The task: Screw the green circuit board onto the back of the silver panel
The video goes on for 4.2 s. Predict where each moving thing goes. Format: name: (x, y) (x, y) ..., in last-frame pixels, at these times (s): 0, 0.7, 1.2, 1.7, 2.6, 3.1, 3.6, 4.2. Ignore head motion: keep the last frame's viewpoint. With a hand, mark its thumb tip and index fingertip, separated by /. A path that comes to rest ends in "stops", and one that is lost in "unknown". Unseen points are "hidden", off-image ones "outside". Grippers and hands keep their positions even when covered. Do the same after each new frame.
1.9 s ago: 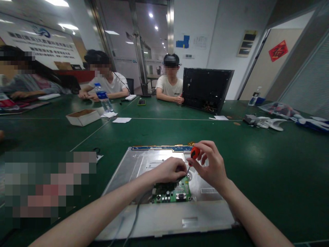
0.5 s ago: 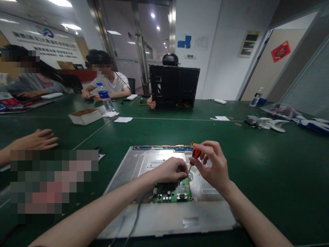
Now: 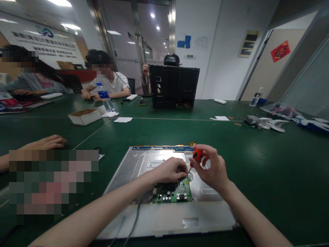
right hand: (147, 162)/(150, 153) (145, 161)/(148, 149) (148, 161)/(147, 148) (149, 160)/(148, 147) (146, 160)/(146, 148) (145, 160)/(145, 147) (146, 160)/(146, 146) (146, 160)/(145, 142)

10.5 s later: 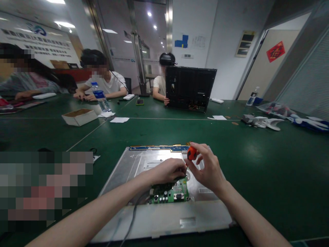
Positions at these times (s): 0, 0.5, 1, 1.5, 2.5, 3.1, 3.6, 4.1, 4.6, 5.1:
orange and black screwdriver: (190, 157) (190, 158) (190, 155) (191, 155) (196, 152) (198, 151) (197, 153) (197, 154) (208, 155) (196, 168)
left hand: (135, 178)/(138, 178) (135, 178)/(137, 179) (135, 178)/(138, 179) (135, 178)/(139, 180) (113, 160)/(115, 160) (130, 176)/(132, 182) (136, 198)/(139, 202) (138, 204)/(139, 204) (135, 206)/(137, 202) (135, 205)/(136, 202)
right hand: (142, 161)/(143, 148) (142, 162)/(142, 148) (142, 161)/(144, 146) (142, 161)/(145, 146) (146, 156)/(151, 142) (148, 155)/(155, 141) (147, 157)/(152, 143) (146, 158)/(152, 144) (159, 155)/(169, 140) (145, 172)/(149, 159)

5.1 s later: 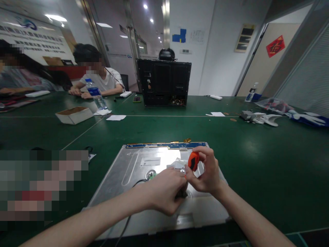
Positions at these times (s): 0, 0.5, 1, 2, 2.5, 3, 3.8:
orange and black screwdriver: (192, 165) (192, 165) (192, 166) (192, 167) (193, 168) (191, 172) (192, 171)
left hand: (132, 202)/(133, 199) (132, 201)/(133, 200) (133, 197)/(134, 199) (134, 198)/(138, 199) (135, 198)/(139, 200) (135, 199)/(135, 202) (133, 198)/(136, 202)
right hand: (141, 169)/(145, 156) (140, 171)/(145, 158) (141, 172)/(144, 159) (143, 171)/(144, 160) (144, 172)/(143, 163) (140, 175)/(139, 168) (142, 174)/(140, 166)

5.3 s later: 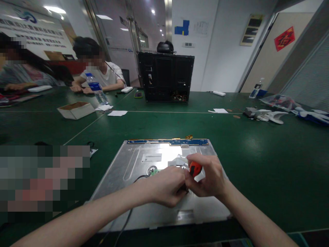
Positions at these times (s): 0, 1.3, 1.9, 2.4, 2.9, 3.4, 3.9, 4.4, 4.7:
right hand: (142, 174)/(139, 164) (140, 177)/(139, 165) (142, 179)/(139, 167) (146, 184)/(138, 168) (139, 179)/(141, 167) (143, 178)/(145, 167) (146, 181)/(138, 161) (138, 177)/(140, 164) (144, 181)/(138, 164)

